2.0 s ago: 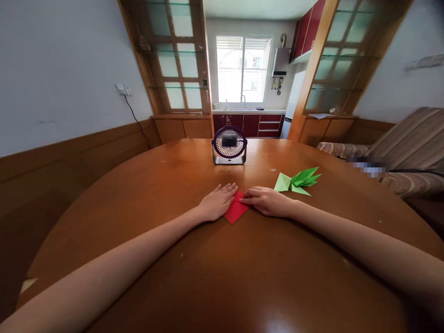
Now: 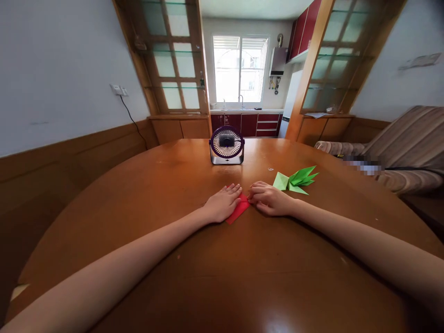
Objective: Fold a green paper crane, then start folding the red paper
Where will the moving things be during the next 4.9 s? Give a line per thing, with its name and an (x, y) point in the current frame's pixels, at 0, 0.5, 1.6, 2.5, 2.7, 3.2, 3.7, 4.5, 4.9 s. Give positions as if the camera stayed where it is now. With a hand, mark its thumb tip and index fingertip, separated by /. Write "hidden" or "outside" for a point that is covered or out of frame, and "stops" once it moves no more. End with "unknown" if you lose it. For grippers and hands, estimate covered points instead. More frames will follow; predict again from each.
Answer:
red origami paper: (233, 204) (230, 205) (230, 204) (231, 204) (232, 204) (234, 208) (231, 209) (238, 181) (234, 188)
left hand: (239, 199)/(241, 190) (228, 197)/(230, 186) (209, 198)/(211, 186) (228, 205)/(236, 198) (235, 199)/(239, 198) (232, 198)/(238, 191) (228, 192)/(233, 194) (228, 173)/(230, 171) (222, 182)/(222, 181)
right hand: (257, 203)/(250, 208) (257, 204)/(250, 207) (253, 206)/(251, 208) (253, 204)/(255, 208) (253, 203)/(254, 208) (253, 203)/(255, 207) (250, 202)/(246, 199) (256, 187)/(250, 185) (255, 196)/(247, 194)

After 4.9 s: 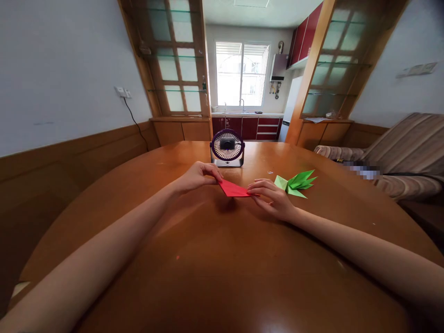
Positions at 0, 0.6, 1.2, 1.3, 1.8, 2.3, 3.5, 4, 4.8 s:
red origami paper: (234, 190) (232, 205) (235, 207) (235, 208) (234, 209) (232, 201) (232, 196) (237, 196) (237, 195)
left hand: (223, 183)/(222, 183) (215, 196)/(227, 202) (233, 196)/(234, 196) (233, 198)/(232, 198) (225, 223)/(231, 204) (220, 211)/(220, 211) (217, 199)/(219, 196) (240, 209)/(240, 192) (238, 196)/(240, 187)
right hand: (255, 198)/(247, 196) (248, 218)/(239, 217) (248, 205)/(240, 201) (248, 205)/(242, 203) (249, 207)/(245, 208) (249, 213)/(245, 210) (248, 198)/(255, 201) (249, 199)/(250, 199) (249, 205)/(237, 204)

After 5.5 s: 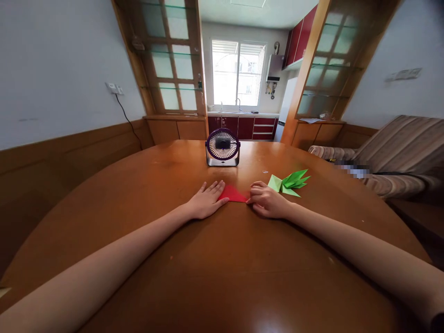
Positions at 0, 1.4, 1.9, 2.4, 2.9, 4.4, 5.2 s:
red origami paper: (230, 193) (229, 193) (228, 195) (231, 188) (232, 187) (226, 202) (226, 205)
left hand: (228, 198)/(225, 184) (220, 198)/(218, 196) (221, 201)/(217, 189) (227, 199)/(229, 195) (225, 197)/(224, 191) (215, 208)/(220, 208) (222, 209)/(227, 195)
right hand: (254, 204)/(249, 208) (241, 202)/(239, 199) (240, 195)/(239, 185) (232, 189)/(233, 178) (230, 194)/(233, 177) (240, 207)/(231, 205) (233, 208)/(224, 197)

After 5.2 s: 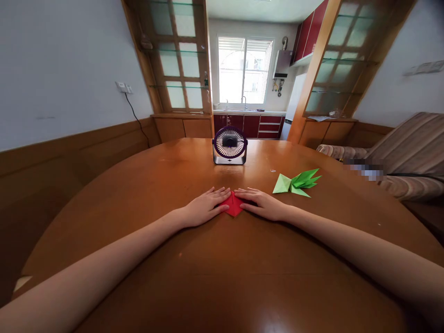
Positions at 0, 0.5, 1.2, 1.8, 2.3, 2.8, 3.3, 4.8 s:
left hand: (229, 207)/(234, 194) (228, 211)/(238, 200) (226, 224)/(238, 215) (226, 223)/(239, 218) (224, 215)/(235, 216) (218, 205)/(227, 209) (222, 210)/(229, 214) (233, 217)/(231, 202)
right hand: (241, 206)/(231, 195) (242, 207)/(232, 197) (244, 208)/(234, 201) (242, 206)/(234, 201) (241, 207)/(236, 203) (245, 210)/(243, 211) (247, 211)/(248, 213) (239, 207)/(234, 201)

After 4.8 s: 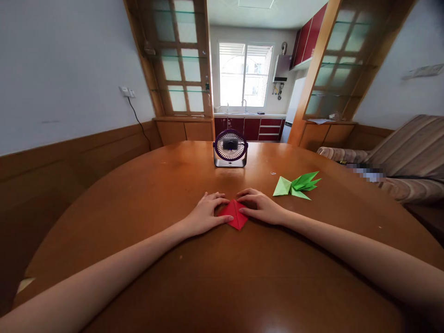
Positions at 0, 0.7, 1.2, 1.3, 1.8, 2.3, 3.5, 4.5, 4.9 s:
red origami paper: (235, 214) (239, 224) (241, 229) (240, 230) (230, 205) (230, 198) stops
left hand: (234, 220)/(231, 204) (239, 220)/(236, 201) (239, 231)/(239, 217) (238, 232)/(238, 218) (230, 205)/(227, 195) (230, 191)/(232, 188) (211, 193)/(213, 189) (233, 215)/(236, 197) (235, 217)/(237, 196)
right hand: (240, 210)/(234, 203) (240, 207)/(236, 208) (241, 204)/(238, 205) (241, 204)/(238, 205) (243, 199)/(239, 202) (241, 200)/(240, 198) (250, 196)/(250, 195) (249, 203)/(235, 200) (247, 204)/(234, 200)

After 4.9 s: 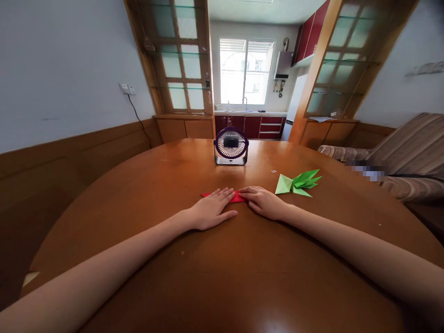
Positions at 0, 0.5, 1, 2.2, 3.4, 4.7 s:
red origami paper: (233, 197) (232, 197) (228, 197) (234, 196) (233, 191) (234, 183)
left hand: (236, 214)/(238, 193) (224, 217)/(226, 192) (218, 212)/(214, 188) (232, 203)/(232, 192) (231, 196)/(231, 187) (231, 195)/(231, 174)
right hand: (248, 202)/(235, 197) (248, 207)/(238, 194) (247, 208)/(239, 194) (242, 204)/(238, 190) (240, 197)/(237, 187) (240, 192)/(240, 193)

